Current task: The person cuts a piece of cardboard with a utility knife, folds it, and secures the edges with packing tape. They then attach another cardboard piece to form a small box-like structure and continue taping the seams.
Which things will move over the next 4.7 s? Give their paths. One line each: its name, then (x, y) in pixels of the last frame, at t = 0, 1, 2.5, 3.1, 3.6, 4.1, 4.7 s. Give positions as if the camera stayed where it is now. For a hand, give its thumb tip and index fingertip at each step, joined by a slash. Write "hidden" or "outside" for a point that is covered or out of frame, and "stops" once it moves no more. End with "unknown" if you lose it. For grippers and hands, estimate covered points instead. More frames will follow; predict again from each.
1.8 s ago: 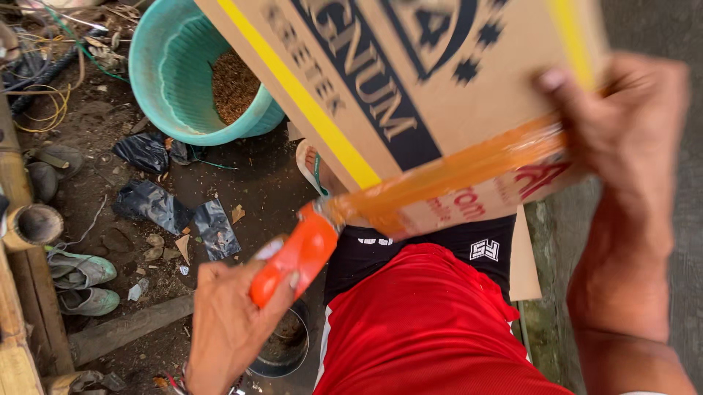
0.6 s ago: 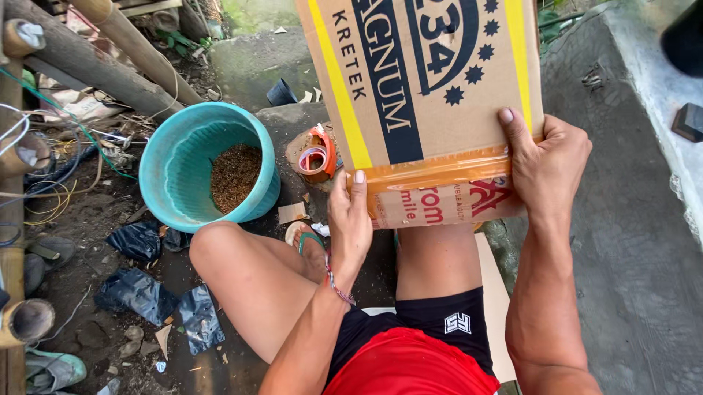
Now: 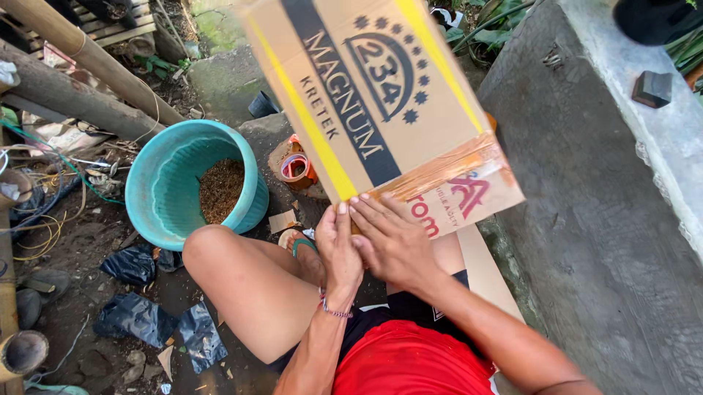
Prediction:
printed cardboard box piece with orange tape: (373, 104) (302, 192) (353, 155) (329, 132) (338, 64) (347, 44) (269, 48)
left hand: (342, 208)/(356, 204) (288, 244)/(363, 288) (209, 208)/(224, 213) (242, 130)/(263, 121) (133, 138)/(137, 143) (235, 84)/(257, 80) (176, 85)/(196, 70)
right hand: (359, 238)/(356, 210) (314, 190)/(277, 92) (449, 89)/outside (383, 59)/(364, 75) (417, 56)/(401, 53) (451, 38)/(416, 26) (376, 120)/(373, 94)

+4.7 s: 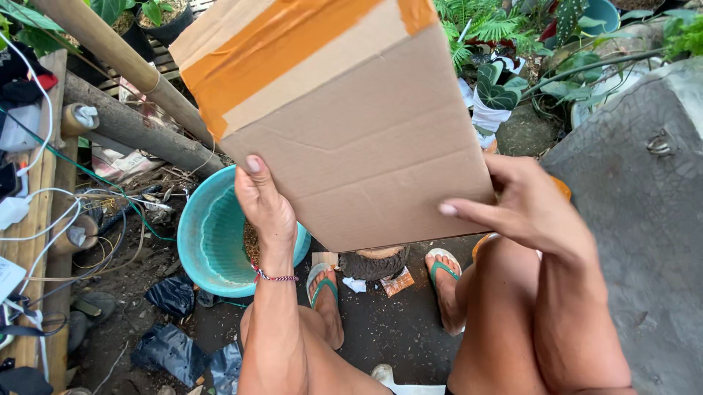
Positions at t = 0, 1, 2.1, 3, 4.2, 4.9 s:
printed cardboard box piece with orange tape: (346, 126) (451, 285) (419, 276) (400, 292) (377, 260) (381, 252)
left hand: (250, 162)/(268, 139) (313, 210)/(313, 210) (335, 296)/(321, 280) (320, 338)/(297, 312) (322, 340)/(301, 332) (317, 323)/(297, 316)
right hand: (453, 209)/(450, 177) (468, 392)/(439, 345) (535, 287)/(514, 289) (517, 387)/(516, 342) (469, 295)/(486, 262) (478, 293)/(493, 257)

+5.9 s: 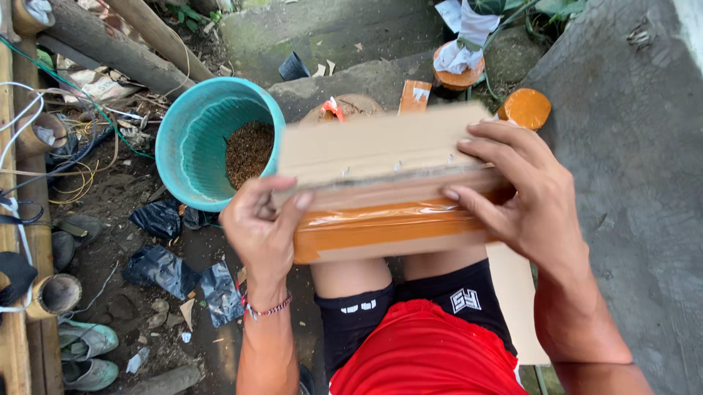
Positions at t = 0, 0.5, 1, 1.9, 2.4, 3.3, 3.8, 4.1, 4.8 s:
printed cardboard box piece with orange tape: (390, 181) (407, 124) (397, 124) (377, 136) (369, 133) (415, 128) (414, 131) (408, 128) (406, 129)
left hand: (308, 193)/(293, 183) (331, 199)/(323, 195) (337, 198)/(329, 182) (293, 216)/(271, 183) (304, 195)/(290, 181) (326, 169)/(318, 146) (328, 179)/(314, 148) (323, 179)/(310, 151) (320, 173)/(304, 144)
right hand: (451, 187)/(469, 142) (436, 195)/(432, 142) (457, 166)/(415, 135) (431, 180)/(396, 141) (457, 164)/(495, 91) (502, 183)/(521, 148) (501, 190)/(520, 153) (498, 188)/(514, 151) (492, 187)/(509, 153)

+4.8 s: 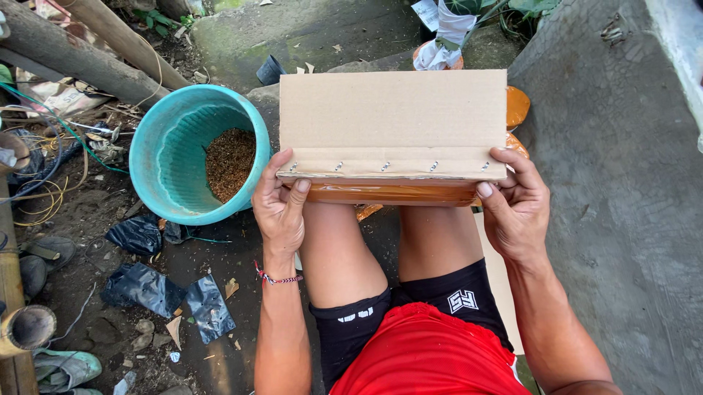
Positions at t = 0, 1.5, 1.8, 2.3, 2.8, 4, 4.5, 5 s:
printed cardboard box piece with orange tape: (392, 132) (444, 129) (439, 133) (434, 141) (434, 140) (426, 136) (426, 135) (432, 134)
orange tape dispenser: hidden (281, 131) (317, 116) (323, 125) (252, 204) (353, 262) (357, 251) (354, 254)
left hand: (308, 181)/(289, 151) (325, 177)/(332, 142) (344, 122)/(331, 125) (329, 133)/(325, 128) (243, 243)/(266, 221) (355, 291)/(362, 277) (356, 277)/(361, 259) (350, 282)/(350, 268)
right hand: (481, 186)/(495, 151) (431, 200)/(412, 168) (410, 192)/(391, 174) (399, 193)/(382, 184) (392, 182)/(367, 175) (367, 142)/(373, 141) (360, 151)/(369, 108) (354, 187)/(377, 167)

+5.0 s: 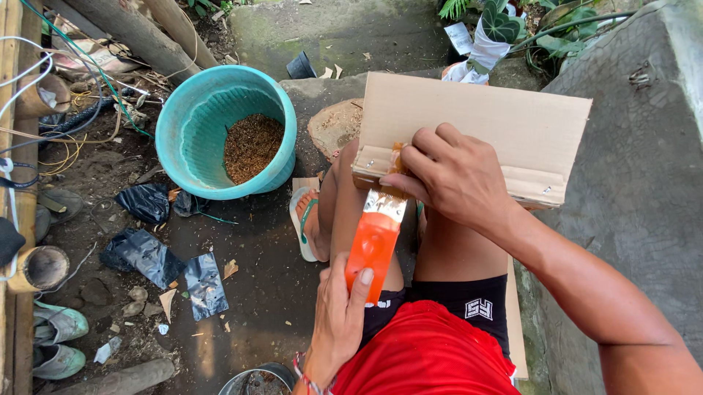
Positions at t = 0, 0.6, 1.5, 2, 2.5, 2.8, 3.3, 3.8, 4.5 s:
printed cardboard box piece with orange tape: (470, 140) (470, 139) (464, 143) (462, 142) (461, 141) (449, 140) (426, 138) (416, 148) (412, 164)
orange tape dispenser: (375, 245) (382, 228) (328, 126) (321, 122) (324, 118) (311, 110) (295, 88) (287, 93) (249, 258)
left hand: (366, 271)/(363, 261) (383, 235)/(366, 200) (357, 164)/(352, 160) (369, 177)/(359, 174) (363, 168)/(357, 167) (349, 162)/(345, 163) (323, 145)/(319, 147) (308, 138)/(308, 133) (284, 299)/(232, 245)
right hand: (387, 180)/(412, 164) (389, 181)/(409, 152) (384, 183)/(407, 163) (383, 189)/(405, 161) (383, 189)/(409, 155) (385, 193)/(408, 157) (514, 206)/(524, 175) (480, 228)/(503, 200) (532, 251)/(545, 233)

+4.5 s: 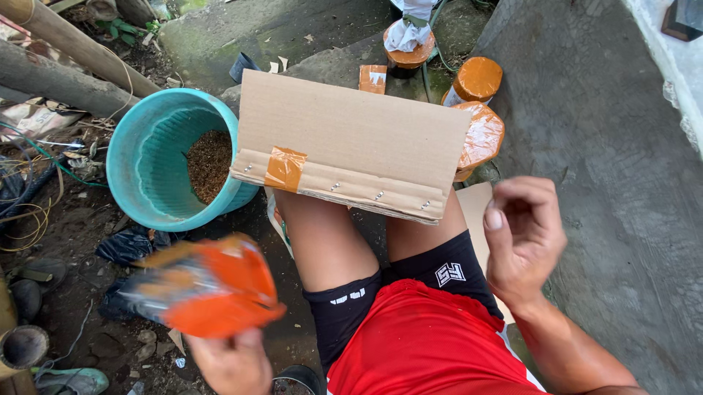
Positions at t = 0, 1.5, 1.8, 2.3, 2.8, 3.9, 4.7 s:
orange tape dispenser: (209, 287) (397, 272) (395, 268) (399, 269) (387, 268) (378, 287) (385, 258)
left hand: (252, 319)/(195, 276) (392, 307)/(361, 253) (390, 303)/(362, 249) (414, 292)/(374, 227) (396, 293)/(368, 212) (384, 311)/(360, 213) (390, 276)/(362, 203)
right hand: (488, 205)/(499, 182) (419, 136)/(431, 109) (398, 199)/(452, 74) (450, 195)/(439, 171) (425, 228)/(408, 206) (409, 225)/(395, 221) (426, 218)/(406, 209)

